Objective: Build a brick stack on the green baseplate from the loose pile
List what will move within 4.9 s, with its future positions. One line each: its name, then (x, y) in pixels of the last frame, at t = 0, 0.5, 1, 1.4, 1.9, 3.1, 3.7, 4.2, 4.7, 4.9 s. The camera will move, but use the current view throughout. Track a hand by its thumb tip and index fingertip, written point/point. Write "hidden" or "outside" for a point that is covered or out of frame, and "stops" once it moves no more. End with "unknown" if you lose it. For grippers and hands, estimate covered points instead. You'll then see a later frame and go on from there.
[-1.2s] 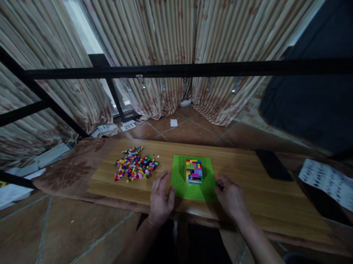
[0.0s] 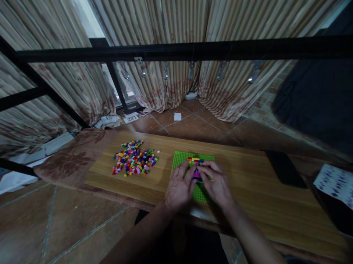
small dark-colored brick: hidden hidden hidden hidden hidden hidden hidden hidden (205, 183) (211, 172)
left hand: (194, 181)/(196, 167) (195, 181)/(198, 166) (200, 181)/(201, 167) (200, 180)/(201, 167) (194, 186)/(192, 166) (119, 168)/(114, 163) (119, 167)/(114, 163) (119, 168)/(114, 163) (116, 167)/(112, 162) (133, 168)/(128, 158)
right hand: (201, 171)/(195, 169) (215, 172)/(209, 166) (210, 175)/(203, 170) (209, 176)/(200, 165) (219, 174)/(212, 165) (143, 147)/(141, 147) (140, 149)/(140, 150) (136, 152)/(135, 153) (206, 184)/(206, 182) (212, 172)/(210, 172)

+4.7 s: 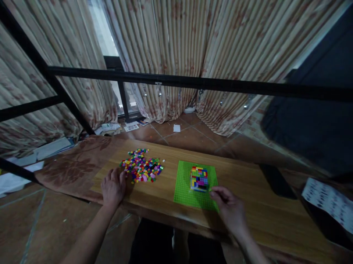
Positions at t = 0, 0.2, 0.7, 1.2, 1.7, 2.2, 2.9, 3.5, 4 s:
small dark-colored brick: (210, 191) (215, 181) (208, 175) (207, 174) hidden hidden hidden hidden hidden
left hand: (124, 174)/(119, 169) (142, 175)/(138, 166) (203, 188)/(204, 174) (205, 189)/(207, 176) (204, 189)/(207, 177) (205, 189)/(206, 176) (195, 172)/(193, 168) (204, 178)/(198, 170) (182, 170)/(178, 162)
right hand: (212, 192)/(211, 191) (216, 182)/(214, 181) (211, 178)/(206, 178) (210, 178)/(206, 176) (209, 175)/(208, 174) (208, 174)/(208, 174) (215, 173)/(208, 168) (210, 175)/(208, 169) (228, 175)/(221, 166)

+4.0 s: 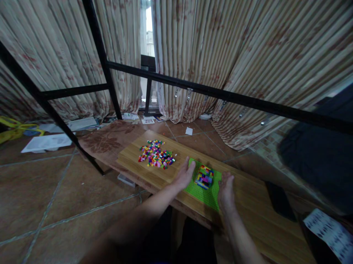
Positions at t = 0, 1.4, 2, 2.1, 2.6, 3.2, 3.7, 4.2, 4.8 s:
left hand: (194, 163)/(190, 158) (129, 153)/(126, 151) (129, 153)/(126, 151) (129, 153)/(126, 151) (129, 153)/(126, 150) (129, 153)/(126, 151) (129, 153)/(126, 150) (128, 152)/(125, 147) (189, 190)/(193, 194)
right hand: (233, 178)/(227, 171) (143, 171)/(144, 163) (147, 151)/(145, 150) (149, 151)/(146, 151) (148, 151)/(145, 150) (151, 152)/(148, 152) (149, 150)/(148, 150) (173, 188)/(172, 189) (190, 200)/(182, 197)

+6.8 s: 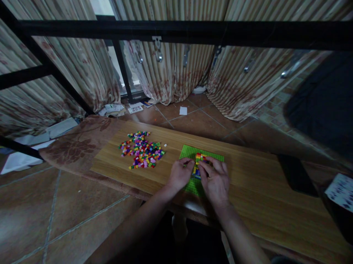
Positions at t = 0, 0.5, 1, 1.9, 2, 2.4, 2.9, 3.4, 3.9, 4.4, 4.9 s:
small yellow brick: hidden hidden hidden hidden hidden (183, 181) (190, 184) (198, 175) (197, 181) (199, 179) (197, 165)
left hand: (193, 161)/(197, 164) (195, 161)/(196, 163) (196, 161)/(197, 164) (196, 161)/(196, 163) (197, 160)/(196, 163) (180, 161)/(188, 167) (182, 161)/(197, 169) (197, 174)/(197, 173) (205, 184)/(201, 181) (199, 179)/(199, 178) (195, 163)/(195, 162)
right hand: (201, 167)/(198, 163) (202, 168)/(199, 165) (202, 169)/(199, 164) (201, 169)/(198, 164) (202, 170)/(199, 164) (204, 183)/(199, 177) (191, 187)/(186, 183) (200, 179)/(196, 173) (199, 186)/(196, 179) (202, 180)/(198, 178) (200, 168)/(196, 164)

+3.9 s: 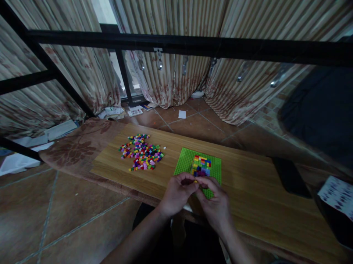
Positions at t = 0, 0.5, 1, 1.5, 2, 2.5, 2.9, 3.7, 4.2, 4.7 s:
small yellow brick: (195, 182) (197, 180) (195, 167) (196, 167) hidden hidden hidden hidden hidden hidden
left hand: (202, 185)/(200, 182) (197, 181)/(198, 179) (193, 165)/(193, 164) (195, 166)/(195, 163) (194, 166)/(195, 163) (193, 165)/(195, 162) (176, 165)/(179, 167) (191, 184)/(198, 164) (194, 179)/(199, 165) (189, 178)/(197, 161)
right hand: (197, 187)/(194, 180) (200, 182)/(196, 180) (198, 170)/(194, 166) (200, 171)/(195, 167) (199, 172)/(195, 167) (199, 173)/(194, 168) (225, 194)/(223, 184) (199, 175)/(200, 160) (197, 178)/(198, 161) (207, 173)/(215, 152)

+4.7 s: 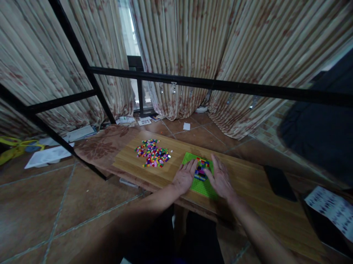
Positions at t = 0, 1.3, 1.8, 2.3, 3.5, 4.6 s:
small yellow brick: hidden hidden hidden hidden (215, 182) (207, 168)
left hand: (191, 174)/(198, 161) (130, 157)/(130, 152) stops
right hand: (205, 169)/(212, 154) (150, 153)/(147, 155) (156, 152)/(154, 154) (153, 156)/(153, 155) (212, 182)/(215, 180) (209, 169)/(205, 170)

